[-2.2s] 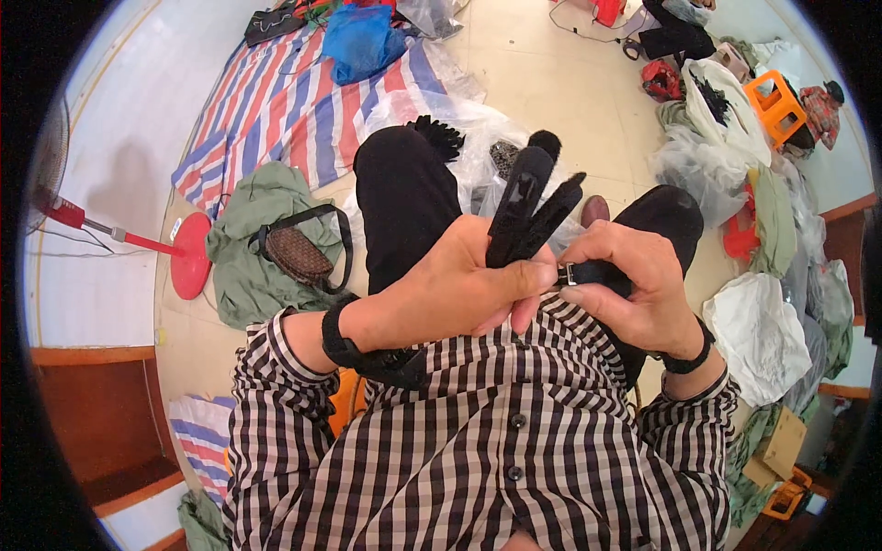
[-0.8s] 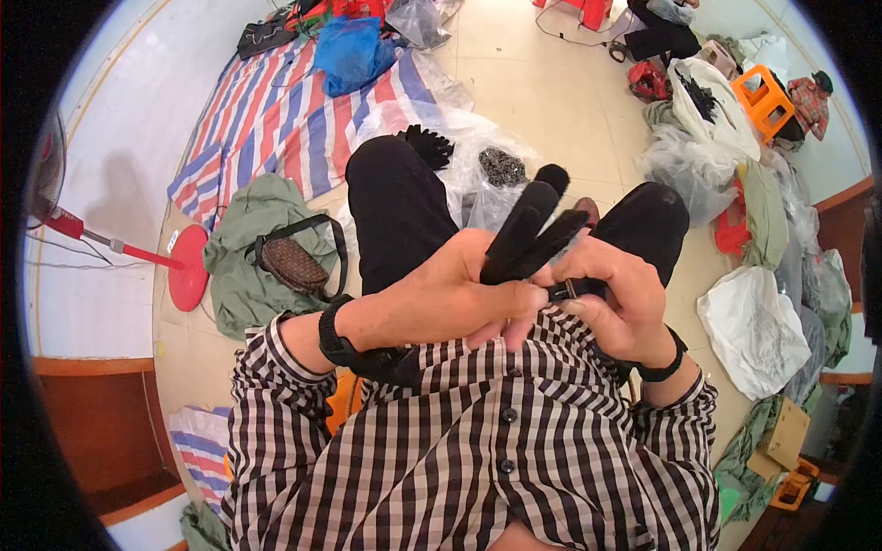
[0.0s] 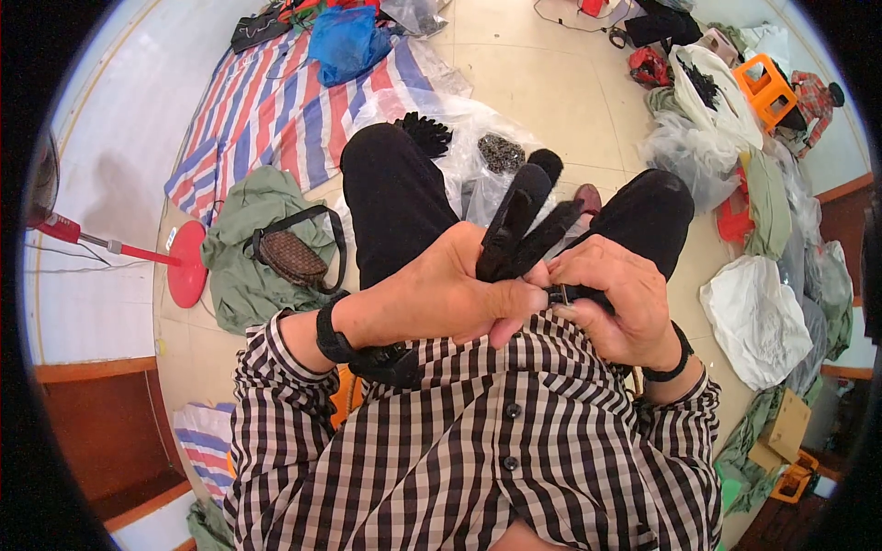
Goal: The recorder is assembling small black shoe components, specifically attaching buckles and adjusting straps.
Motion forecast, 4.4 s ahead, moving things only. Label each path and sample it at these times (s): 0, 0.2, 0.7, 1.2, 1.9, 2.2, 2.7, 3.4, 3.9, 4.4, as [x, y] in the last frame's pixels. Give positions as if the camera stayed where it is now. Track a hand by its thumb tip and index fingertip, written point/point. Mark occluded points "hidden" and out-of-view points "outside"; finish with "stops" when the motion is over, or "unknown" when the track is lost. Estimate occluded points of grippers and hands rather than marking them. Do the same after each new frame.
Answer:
bunch of black straps: [521, 223] [517, 227] [527, 232] [532, 230] [516, 197] [521, 188] [529, 197] [547, 209] [554, 237] [550, 249]
black strap with metal buckle: [573, 295] [569, 297] [571, 295] [576, 272] [551, 260] [569, 257] [573, 266] [579, 279] [578, 285] [580, 294]
left hand: [544, 298]/[543, 290] [542, 299]/[541, 290] [530, 288]/[522, 296] [530, 278]/[520, 291] [531, 260]/[524, 275] [533, 253]/[531, 262] [541, 257]/[540, 264] [542, 272]/[549, 272] [542, 279]/[546, 277] [542, 298]/[547, 291]
right hand: [557, 308]/[563, 275] [559, 308]/[562, 279] [555, 306]/[553, 274] [546, 283]/[549, 275] [549, 264]/[548, 255] [556, 273]/[553, 245] [556, 270]/[565, 246] [557, 288]/[564, 258] [551, 298]/[561, 269] [556, 313]/[569, 280]

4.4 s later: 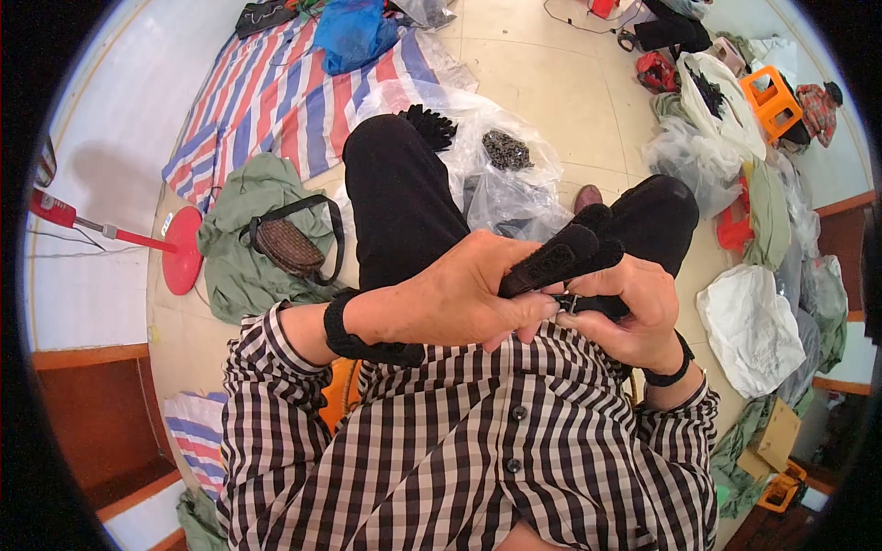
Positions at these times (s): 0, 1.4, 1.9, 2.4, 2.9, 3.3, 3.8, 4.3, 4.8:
bunch of black straps: [562, 256] [548, 218] [559, 211] [554, 198] [608, 148] [654, 139] [666, 167] [629, 187] [611, 219]
black strap with metal buckle: [590, 304] [579, 276] [574, 271] [593, 267] [647, 244] [689, 244] [678, 260] [654, 280] [636, 294]
left hand: [552, 307]/[557, 299] [540, 281]/[537, 286] [553, 266]/[552, 278] [560, 257]/[563, 265] [607, 230]/[607, 237] [656, 229]/[650, 232] [656, 241]/[637, 243] [634, 284]/[624, 257] [610, 298]/[598, 288]
right hand: [564, 322]/[580, 290] [566, 284]/[568, 275] [572, 273]/[572, 255] [572, 280]/[576, 249] [613, 256]/[628, 214] [656, 253]/[674, 212] [644, 268]/[661, 234] [622, 288]/[645, 258] [613, 307]/[629, 274]

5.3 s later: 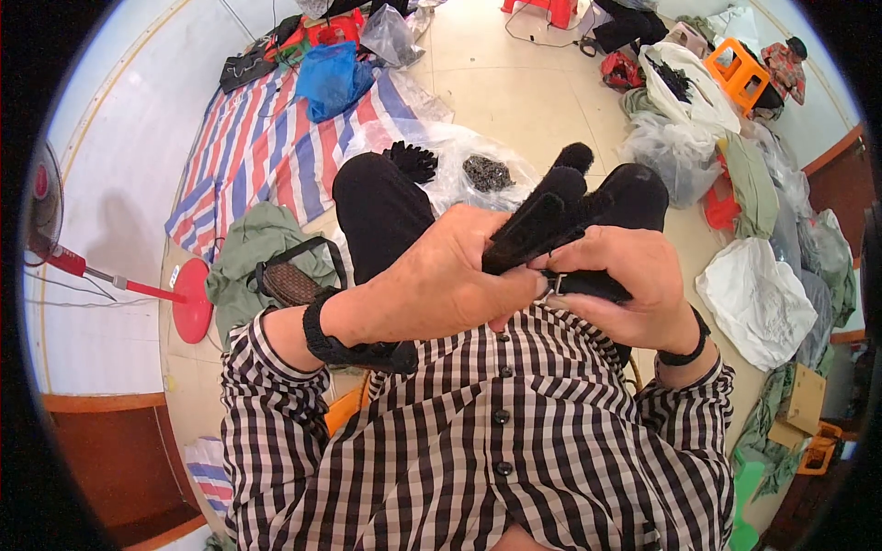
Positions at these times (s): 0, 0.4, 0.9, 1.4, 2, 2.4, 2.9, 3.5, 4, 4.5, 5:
bunch of black straps: [546, 215] [551, 233] [518, 218] [540, 225] [528, 217] [535, 220] [526, 224] [516, 215] [520, 205] [504, 191] [504, 206]
black strap with metal buckle: [584, 284] [572, 275] [565, 274] [563, 268] [552, 285] [569, 288] [573, 290] [578, 271] [568, 268] [565, 264] [559, 266]
left hand: [540, 286]/[537, 278] [525, 274]/[523, 273] [522, 285]/[518, 296] [530, 285]/[523, 296] [528, 281]/[524, 298] [530, 283]/[529, 297] [537, 287]/[539, 276] [523, 264]/[531, 262] [523, 269]/[527, 266] [530, 267]/[530, 255] [523, 273]/[521, 268]
right hand: [562, 301]/[560, 264] [559, 290]/[553, 268] [546, 285]/[547, 274] [548, 290]/[548, 274] [558, 289]/[555, 274] [551, 307]/[553, 273] [554, 301]/[560, 270] [552, 279]/[565, 245] [546, 281]/[551, 247] [542, 278]/[553, 244] [538, 283]/[547, 248]

